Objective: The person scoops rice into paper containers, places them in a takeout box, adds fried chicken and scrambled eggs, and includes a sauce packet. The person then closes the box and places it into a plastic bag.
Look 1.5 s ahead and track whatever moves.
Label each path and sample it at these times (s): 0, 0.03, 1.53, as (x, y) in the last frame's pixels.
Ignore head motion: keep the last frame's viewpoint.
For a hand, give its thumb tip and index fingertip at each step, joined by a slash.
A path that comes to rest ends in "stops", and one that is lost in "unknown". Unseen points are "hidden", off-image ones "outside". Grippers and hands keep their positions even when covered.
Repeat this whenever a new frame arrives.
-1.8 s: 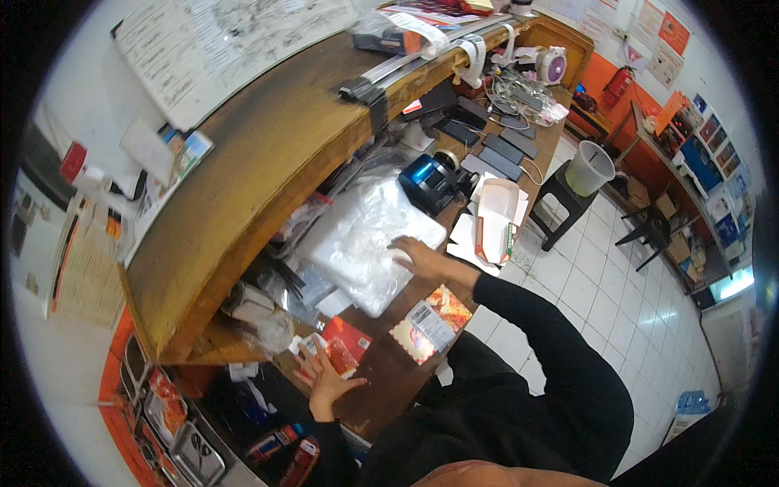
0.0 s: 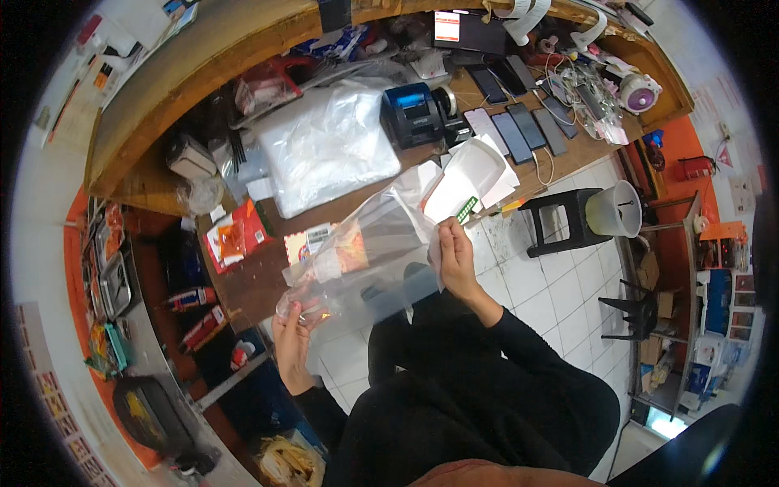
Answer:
clear plastic bag: (363, 258) (367, 267) (423, 409)
left hand: (293, 304)/(300, 287) (297, 313)/(303, 299) (406, 446)/(404, 445)
right hand: (442, 228)/(435, 238) (440, 234)/(434, 244) (459, 387)/(450, 384)

